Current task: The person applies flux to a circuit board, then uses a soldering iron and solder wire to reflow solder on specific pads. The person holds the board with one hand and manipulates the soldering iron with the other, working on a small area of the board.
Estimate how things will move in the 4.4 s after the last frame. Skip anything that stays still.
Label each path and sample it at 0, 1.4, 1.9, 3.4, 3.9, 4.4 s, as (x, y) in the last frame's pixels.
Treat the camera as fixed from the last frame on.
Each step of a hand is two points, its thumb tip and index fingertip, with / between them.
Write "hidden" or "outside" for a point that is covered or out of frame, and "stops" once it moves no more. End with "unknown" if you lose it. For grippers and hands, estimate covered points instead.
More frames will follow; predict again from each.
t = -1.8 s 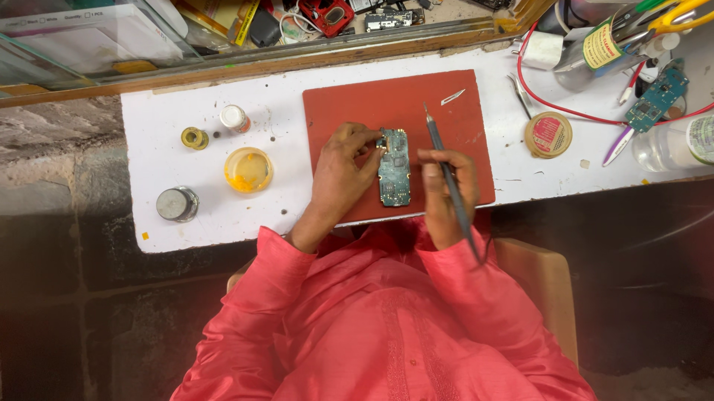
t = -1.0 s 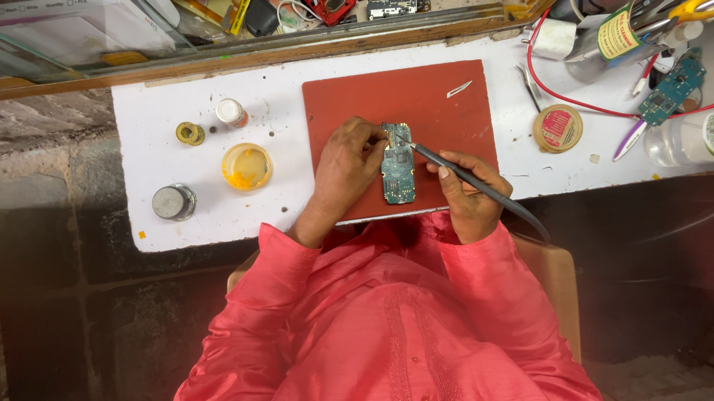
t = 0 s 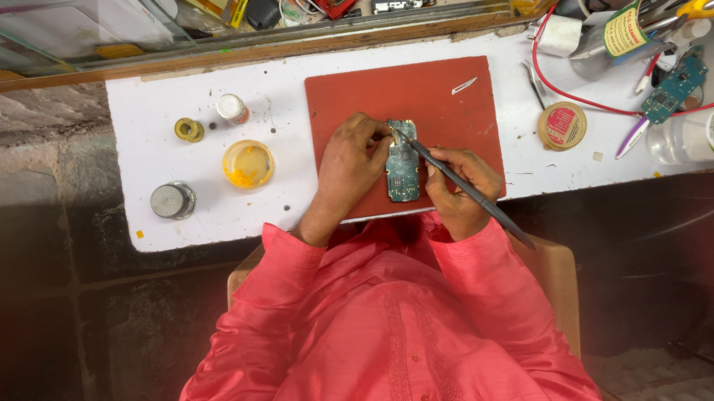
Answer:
dark gray soldering iron: (455, 178) (455, 182) (455, 184) (458, 194) stops
right hand: (431, 163)/(435, 152) (431, 165)/(434, 156) (431, 168)/(434, 159) (432, 178)/(434, 168) stops

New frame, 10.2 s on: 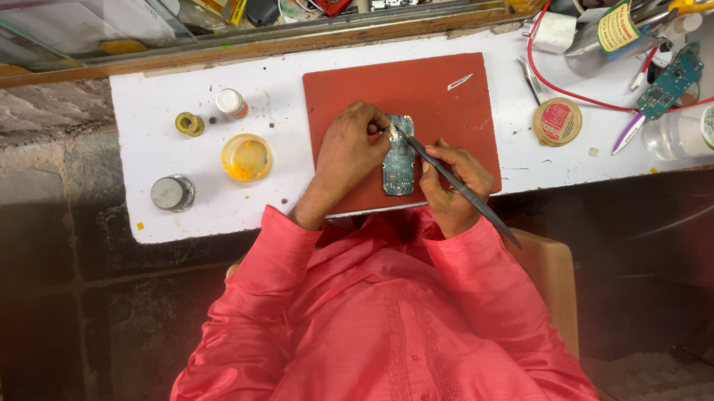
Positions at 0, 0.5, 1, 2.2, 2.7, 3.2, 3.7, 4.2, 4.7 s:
dark gray soldering iron: (451, 178) (451, 177) (451, 178) (450, 177) (458, 184) (473, 196) (466, 187) (452, 177) (451, 178)
metal tweezers: (528, 81) (528, 81) (528, 81) (528, 81) (528, 81) (527, 62) (592, 45) (349, 104) (348, 103)
round tin with red label: (557, 120) (557, 120) (557, 120) (557, 120) (557, 120) (579, 125) (586, 127) stops
left hand: (385, 135)/(380, 127) (387, 136)/(381, 128) (387, 135)/(384, 128) (390, 125)/(386, 114) (506, 85)/(518, 79) (588, 101)/(588, 96) (569, 49)/(601, 32) (355, 101)/(353, 93) (356, 97)/(351, 95)
right hand: (427, 160)/(429, 150) (428, 160)/(430, 148) (429, 161)/(432, 149) (430, 162)/(432, 149) (434, 164)/(439, 151) (437, 161)/(445, 155) (442, 161)/(445, 148) (434, 164)/(438, 150) (433, 164)/(436, 151)

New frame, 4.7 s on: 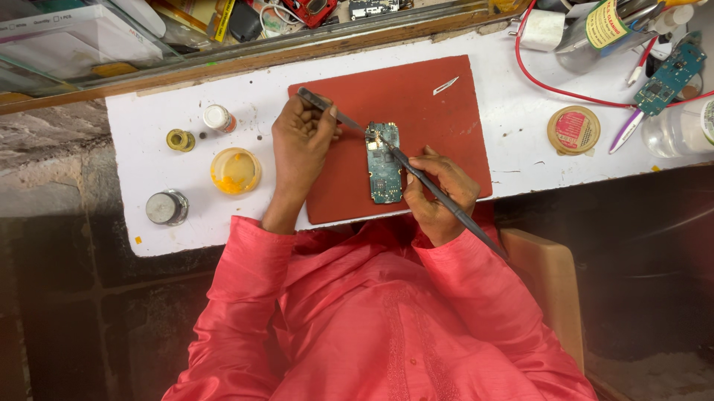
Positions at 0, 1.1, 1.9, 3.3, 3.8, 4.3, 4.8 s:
left hand: (333, 109)/(329, 107) (335, 102)/(332, 99) (345, 108)/(322, 100) (343, 105)/(321, 91) (343, 105)/(321, 94) stops

